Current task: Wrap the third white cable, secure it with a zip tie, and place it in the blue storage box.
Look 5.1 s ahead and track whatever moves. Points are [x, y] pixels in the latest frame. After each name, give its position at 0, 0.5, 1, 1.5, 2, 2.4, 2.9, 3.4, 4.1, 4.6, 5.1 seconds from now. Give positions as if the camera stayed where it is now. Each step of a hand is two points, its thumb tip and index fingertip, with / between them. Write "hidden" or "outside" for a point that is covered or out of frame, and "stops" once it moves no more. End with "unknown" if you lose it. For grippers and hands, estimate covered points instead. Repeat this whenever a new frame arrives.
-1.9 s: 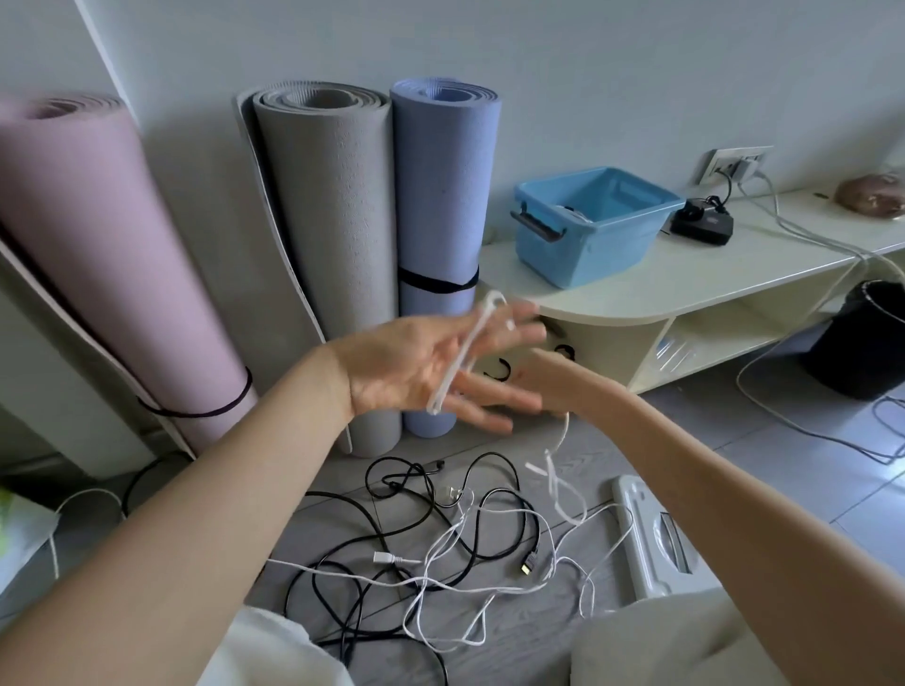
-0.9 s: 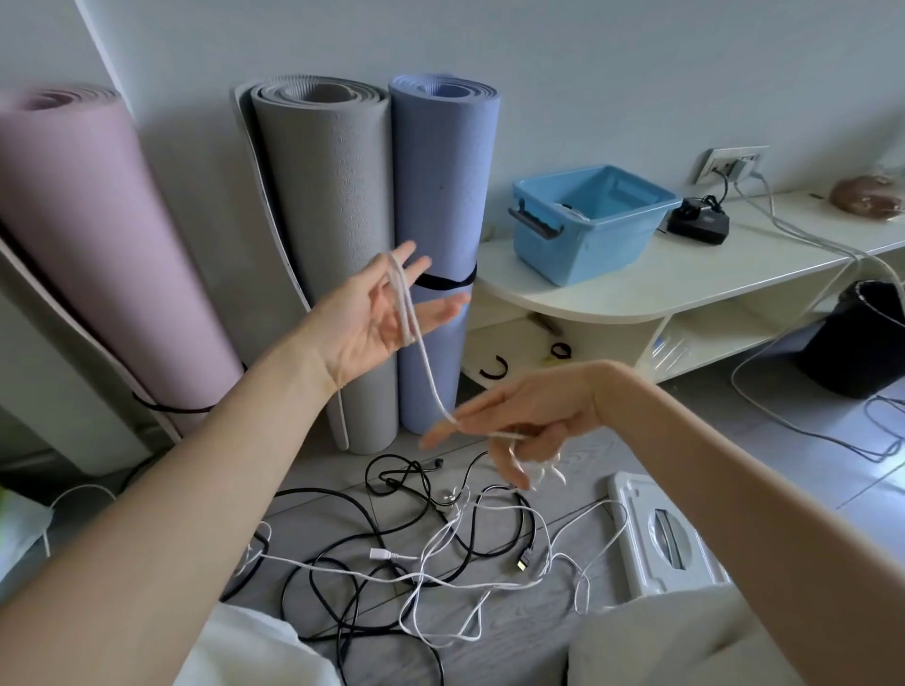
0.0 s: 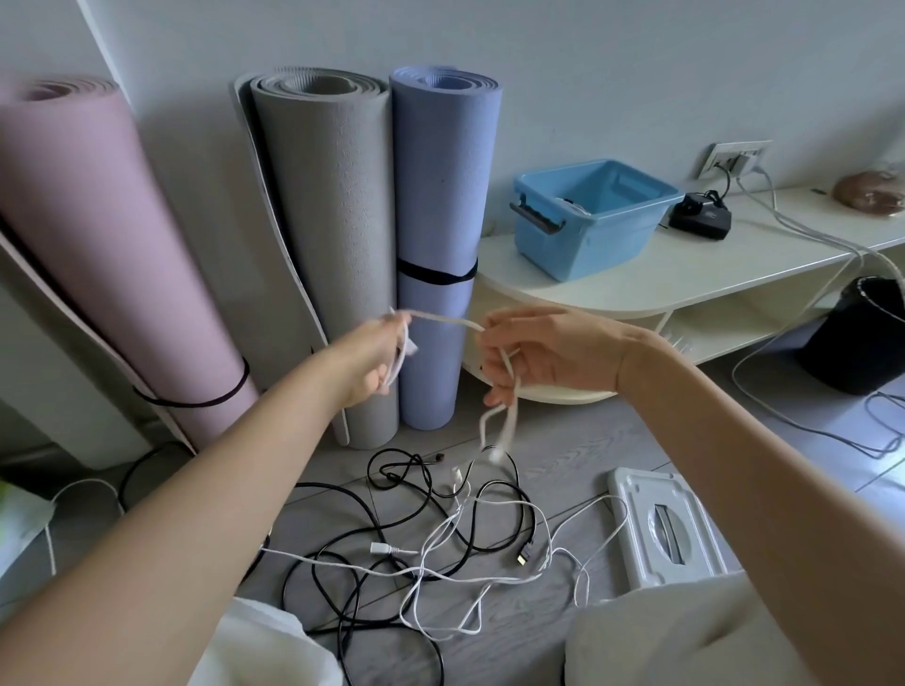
white power cable: [403, 347] [445, 298] [415, 398] [409, 317] [426, 409] [390, 369] [390, 288] [433, 427] [440, 345] [422, 320] [424, 299]
left hand: [411, 313]/[427, 336] [456, 243]/[495, 244] [447, 370]/[467, 390] [402, 269]/[432, 265] [467, 378]/[491, 412] [396, 336]/[412, 348] [402, 234]/[435, 231] [461, 389]/[480, 418] [456, 297]/[491, 320] [420, 254]/[419, 292] [417, 233]/[418, 280]
right hand: [474, 350]/[491, 362] [434, 434]/[464, 465] [521, 317]/[566, 315] [449, 405]/[416, 427] [486, 353]/[545, 353] [521, 273]/[485, 286] [462, 436]/[440, 458] [499, 335]/[545, 344] [463, 372]/[478, 379] [467, 362]/[439, 363] [426, 342]/[398, 369]

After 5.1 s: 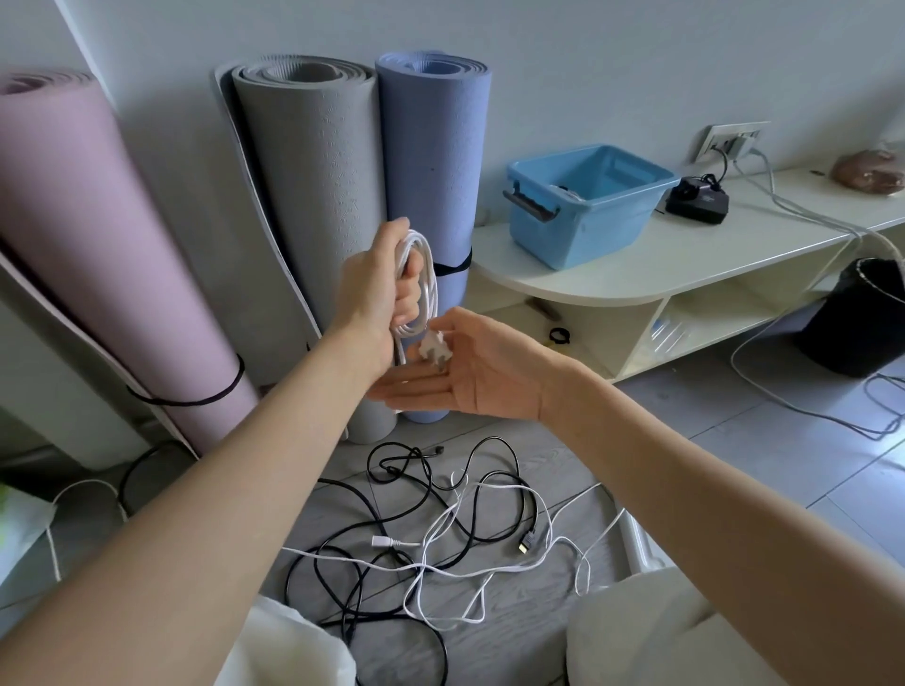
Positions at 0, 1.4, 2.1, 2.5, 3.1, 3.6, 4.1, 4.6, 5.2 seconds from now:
white power cable: [416, 290] [465, 302] [452, 339] [462, 394] [497, 395] [509, 403] [502, 405] [503, 408] [510, 404]
yellow cable tie strap: hidden hidden hidden hidden [546, 340] [547, 343] [526, 340] [554, 361] [554, 361]
left hand: [406, 223]/[408, 271] [423, 260]/[470, 289] [444, 270]/[457, 300] [465, 361]/[468, 366] [498, 374]/[492, 373] [508, 385]/[502, 383] [501, 387]/[494, 385] [503, 390]/[499, 388] [511, 386]/[507, 383]
right hand: [419, 333]/[390, 362] [481, 302]/[488, 285] [475, 308]/[470, 305] [477, 380]/[489, 369] [516, 365]/[511, 370] [546, 363]/[546, 349] [533, 347]/[525, 336] [586, 373]/[571, 358] [561, 354]/[563, 352]

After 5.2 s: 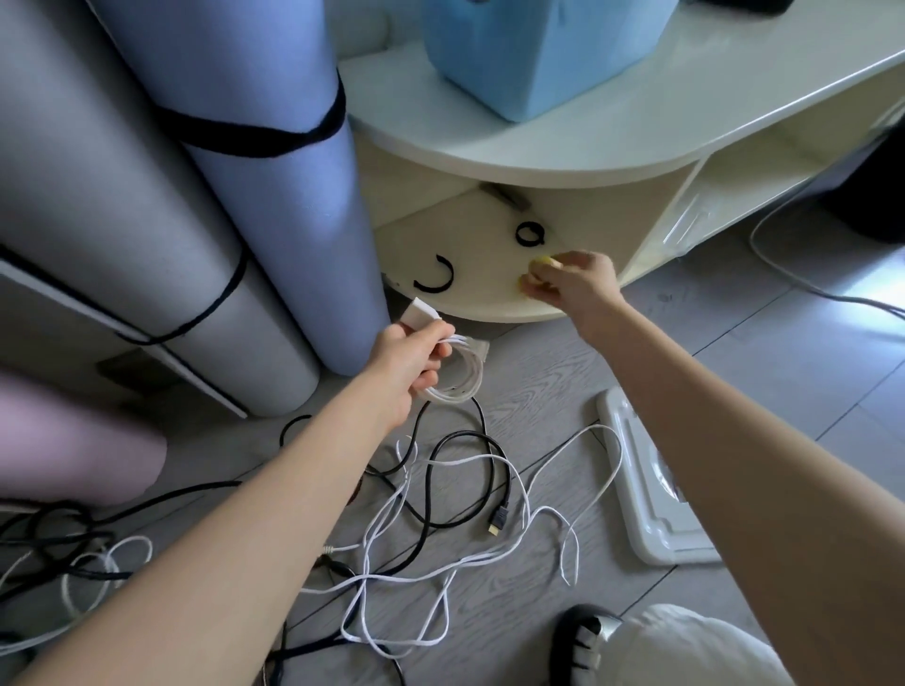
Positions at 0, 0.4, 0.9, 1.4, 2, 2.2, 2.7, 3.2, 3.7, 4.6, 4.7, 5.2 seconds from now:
white power cable: [452, 366] [300, 378] [54, 576] [60, 506] [182, 475] [213, 476] [386, 388] [462, 350] [463, 355] [270, 315] [209, 338] [82, 495]
black cable tie strap: [443, 281] [443, 281] [443, 281] [443, 281] [443, 281] [443, 281] [443, 281] [443, 281] [443, 281] [307, 219] [245, 230] [103, 295]
yellow cable tie strap: [543, 266] [293, 322] hidden hidden [180, 368] [236, 368] [516, 296] [558, 256] [553, 268] hidden hidden hidden
left hand: [452, 335]/[444, 335] [294, 284]/[285, 309] [74, 400]/[34, 444] [0, 381]/outside [176, 478]/[134, 401] [187, 490]/[202, 422] [397, 346]/[390, 341] [462, 321]/[460, 321] [457, 329]/[453, 327] [250, 205]/[238, 241] [178, 204]/[170, 243] [66, 418]/[59, 367]
right hand: [531, 269]/[534, 265] [302, 297]/[325, 313] [52, 342]/[144, 442] [194, 240]/[164, 231] [268, 262]/[271, 235] [286, 310]/[283, 299] [519, 294]/[532, 287] [547, 269]/[551, 258] [489, 269]/[469, 246] [301, 245]/[282, 230] [251, 252]/[213, 222] [128, 370]/[106, 389]

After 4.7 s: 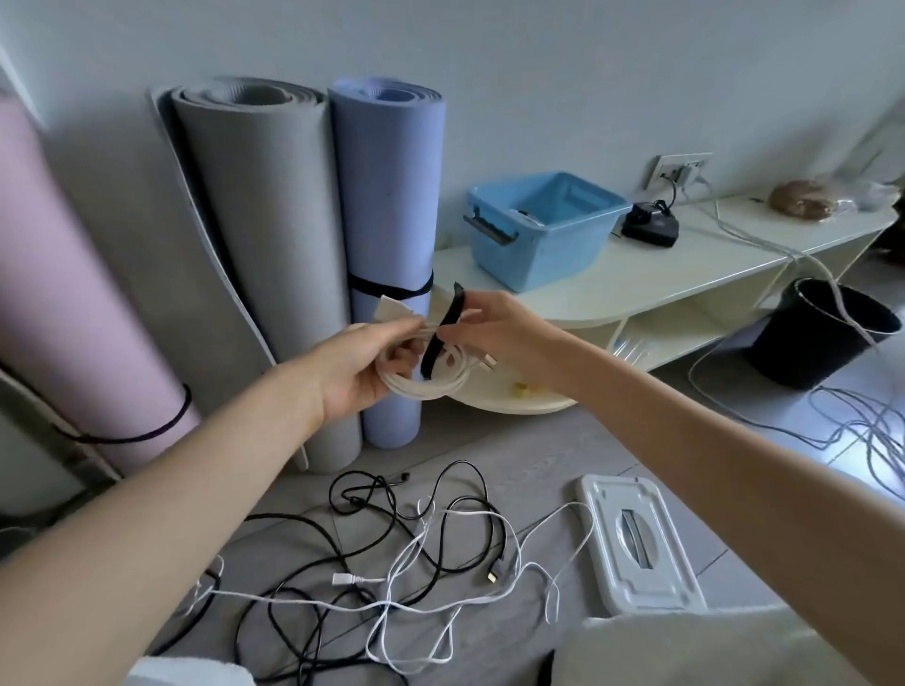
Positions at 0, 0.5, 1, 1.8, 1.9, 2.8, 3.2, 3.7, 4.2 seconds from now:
white power cable: [424, 362] [397, 399] [420, 388] [433, 393] [436, 388] [443, 401] [440, 398] [444, 404] [426, 379]
black cable tie strap: [441, 331] [419, 343] [436, 327] [449, 323] [453, 320] [461, 348] [458, 362] [453, 371] [434, 342]
left hand: [426, 322]/[429, 332] [419, 366]/[419, 355] [425, 345]/[422, 355] [436, 348]/[437, 353] [439, 343]/[439, 348] [449, 358]/[448, 359] [445, 355]/[445, 351] [449, 373]/[446, 356] [424, 343]/[421, 342]
right hand: [443, 337]/[433, 328] [415, 363]/[419, 364] [427, 354]/[435, 346] [448, 333]/[434, 323] [452, 329]/[440, 326] [449, 344]/[450, 356] [452, 343]/[456, 362] [453, 372]/[461, 366] [415, 359]/[429, 338]

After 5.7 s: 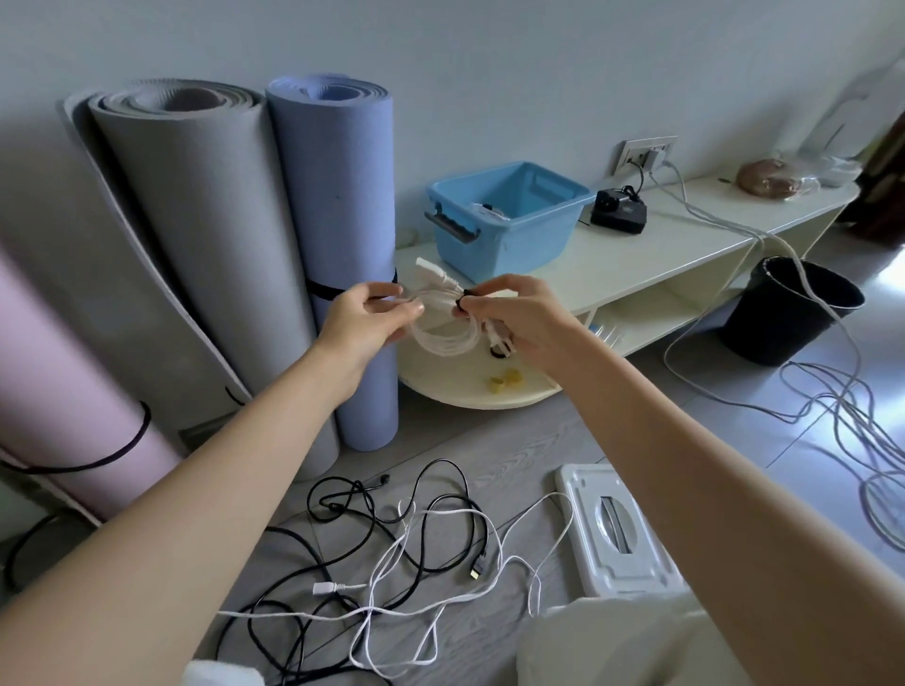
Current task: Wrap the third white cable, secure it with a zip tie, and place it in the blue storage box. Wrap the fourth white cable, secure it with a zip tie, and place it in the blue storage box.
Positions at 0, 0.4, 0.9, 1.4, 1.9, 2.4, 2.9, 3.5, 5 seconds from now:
white power cable: [445, 320] [496, 166] [478, 209] stops
white power cable: [424, 583] [424, 583] [424, 583] [414, 605] [410, 523] [369, 408] [500, 450] [449, 403] [369, 371]
black cable tie strap: [464, 301] [514, 167] [480, 209] stops
left hand: [419, 306]/[409, 293] [441, 257]/[459, 252] [429, 314]/[449, 314] [373, 476]/[394, 479] [403, 417]/[411, 425] [420, 350]/[433, 373] [361, 293]/[388, 338] [392, 336]/[418, 332] [277, 312]/[307, 313]
right hand: [457, 311]/[467, 302] [516, 170]/[520, 173] [514, 242]/[492, 244] [457, 530]/[456, 535] [403, 434]/[398, 425] [498, 89]/[479, 74] [458, 234]/[448, 234] [413, 402]/[426, 408] [412, 341]/[465, 346]

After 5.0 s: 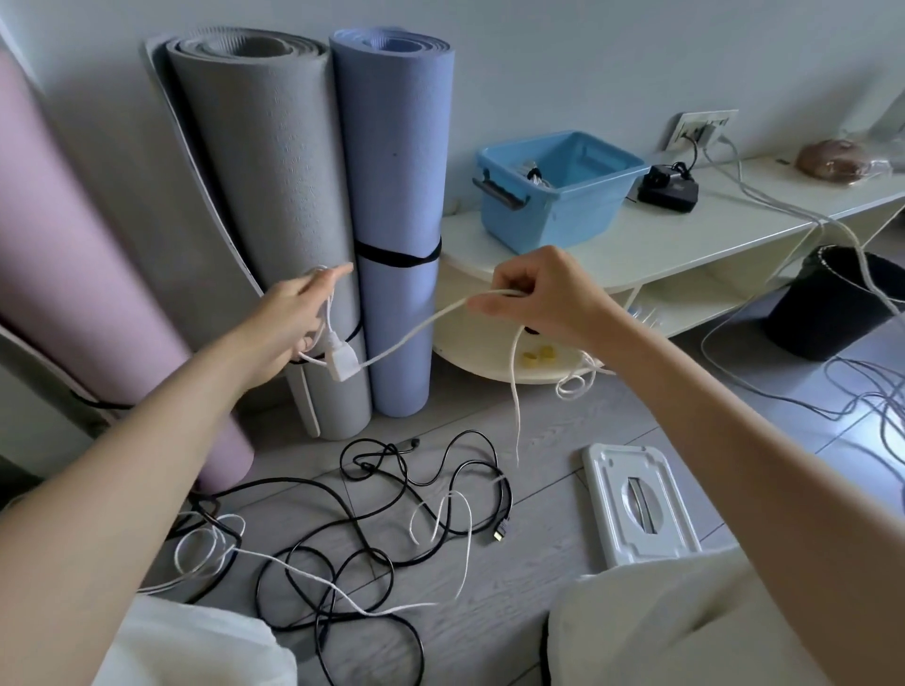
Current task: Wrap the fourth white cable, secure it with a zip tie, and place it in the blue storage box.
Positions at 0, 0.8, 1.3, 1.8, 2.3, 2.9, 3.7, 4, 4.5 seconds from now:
white power cable: [410, 337] [455, 314] [412, 345] [445, 307] [431, 340] [433, 304] [423, 311] [396, 283] [434, 363]
left hand: [333, 267]/[362, 269] [458, 250]/[517, 249] [426, 303]/[447, 306] [445, 227]/[508, 215] [460, 312]/[469, 279] [455, 246]/[526, 247] [442, 243]/[501, 246] [384, 210]/[395, 195] [477, 313]/[508, 346]
right hand: [467, 299]/[523, 305] [484, 293]/[511, 334] [449, 325]/[495, 326] [463, 346]/[470, 369] [461, 335]/[467, 326] [473, 333]/[492, 350] [419, 316]/[414, 308] [418, 320]/[424, 335] [474, 253]/[509, 289]

